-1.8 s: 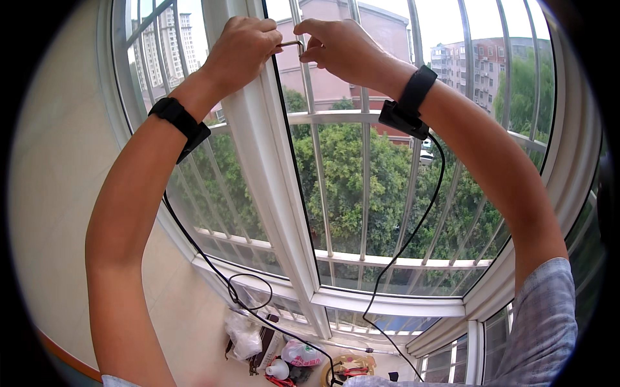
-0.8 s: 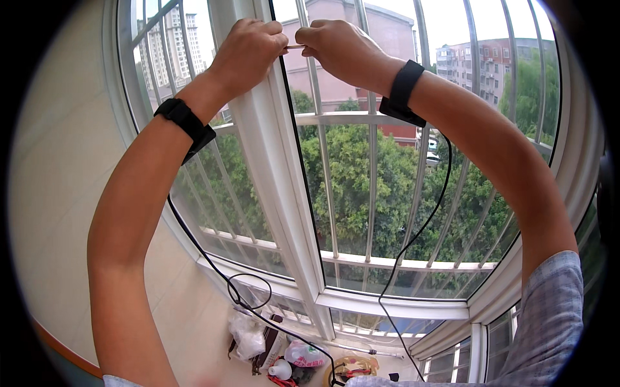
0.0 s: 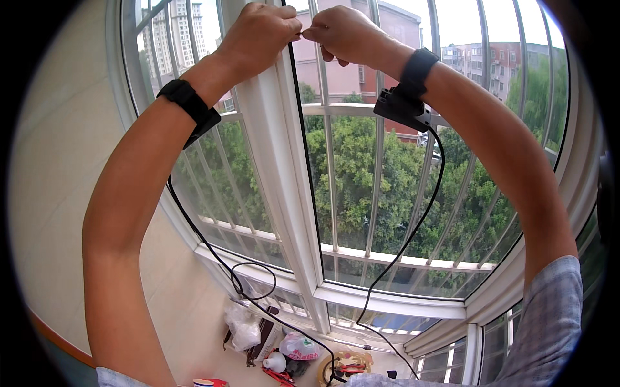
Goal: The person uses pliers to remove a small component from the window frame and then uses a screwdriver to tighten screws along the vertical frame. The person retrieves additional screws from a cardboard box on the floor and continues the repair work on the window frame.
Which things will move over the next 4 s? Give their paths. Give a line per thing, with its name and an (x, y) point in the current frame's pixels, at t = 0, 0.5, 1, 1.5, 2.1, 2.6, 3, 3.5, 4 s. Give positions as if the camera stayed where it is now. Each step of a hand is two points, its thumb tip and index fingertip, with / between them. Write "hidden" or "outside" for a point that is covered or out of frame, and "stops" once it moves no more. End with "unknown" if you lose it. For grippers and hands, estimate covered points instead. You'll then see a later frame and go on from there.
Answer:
small L-shaped metal wrench: (301, 34) (306, 34) (302, 35) (311, 35) (309, 35) (310, 46) (308, 37) stops
right hand: (304, 40)/(313, 41) (325, 44)/(320, 38) (312, 40)/(311, 37) (308, 19)/(316, 31) (320, 35)/(326, 34) (305, 38)/(326, 57) (325, 49)/(319, 40) (315, 41)/(319, 40) (306, 24)/(312, 39)

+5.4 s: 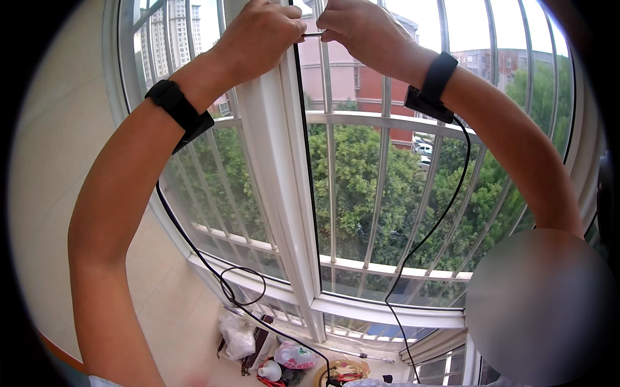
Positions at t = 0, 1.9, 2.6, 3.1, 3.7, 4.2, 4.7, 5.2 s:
small L-shaped metal wrench: (314, 35) (312, 35) (311, 34) (301, 39) (308, 40) stops
left hand: (288, 38)/(289, 41) (292, 37)/(292, 41) (298, 34)/(298, 29) (280, 5)/outside (293, 41)/(290, 39) (292, 39)/(288, 37) (291, 35)/(291, 33) (297, 36)/(296, 35)
right hand: (325, 37)/(334, 33) (324, 50)/(317, 35) (315, 31)/(316, 38) (309, 30)/(318, 41) (309, 20)/(311, 42) (319, 35)/(317, 16) (319, 36)/(328, 31) (306, 36)/(323, 59)

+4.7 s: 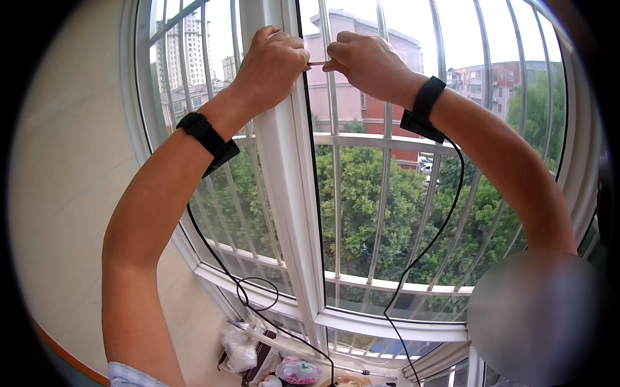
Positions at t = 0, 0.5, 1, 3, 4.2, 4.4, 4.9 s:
right hand: (327, 64)/(335, 59) (315, 64)/(330, 85) (333, 73)/(326, 68) (339, 52)/(358, 47) (329, 76)/(323, 58) (325, 74)/(323, 66) (321, 61)/(329, 60)

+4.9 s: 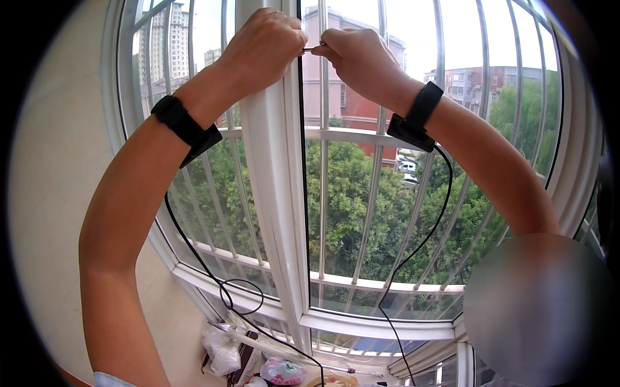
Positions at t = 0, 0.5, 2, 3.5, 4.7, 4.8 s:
right hand: (319, 50)/(326, 49) (310, 39)/(319, 58) (312, 50)/(315, 55) (313, 43)/(325, 58) (313, 52)/(336, 65) (314, 52)/(332, 70)

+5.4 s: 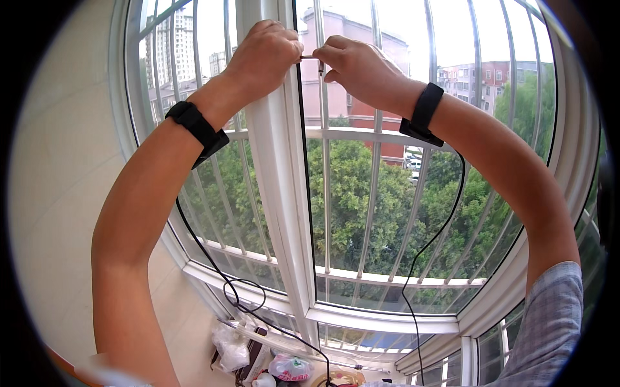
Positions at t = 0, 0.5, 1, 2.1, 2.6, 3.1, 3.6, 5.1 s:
left hand: (292, 55)/(295, 53) (290, 55)/(293, 53) (293, 56)/(293, 53) (292, 59)/(294, 50) (293, 59)/(295, 54) (295, 55)/(295, 53) (293, 56)/(293, 54) (293, 73)/(233, 41)
right hand: (324, 70)/(319, 61) (310, 62)/(318, 57) (309, 44)/(314, 58) (307, 58)/(325, 59) (304, 56)/(318, 76) (321, 67)/(317, 60) (304, 61)/(313, 54) (316, 57)/(327, 54)

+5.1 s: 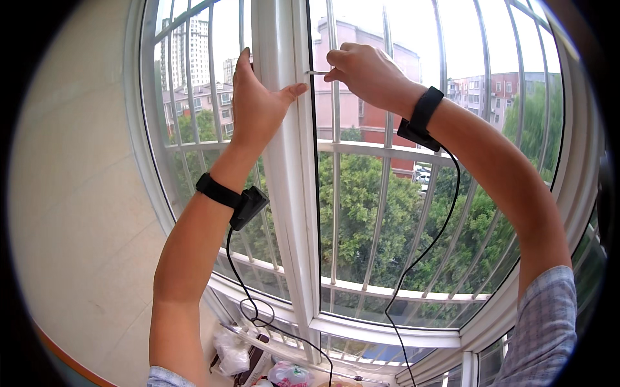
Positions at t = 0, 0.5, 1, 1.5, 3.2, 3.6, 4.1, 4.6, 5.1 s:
left hand: (307, 87)/(249, 52) (306, 90)/(253, 56) (312, 90)/(257, 56) (307, 87)/(258, 54) (327, 88)/(327, 98) (325, 88)/(324, 97) (325, 83)/(324, 96) (312, 117)/(287, 93) (311, 119)/(268, 81)
right hand: (329, 72)/(340, 70) (324, 72)/(346, 76) (325, 68)/(342, 87) (327, 67)/(336, 90) (326, 70)/(337, 94) (332, 76)/(334, 73) (336, 82)/(335, 77) stops

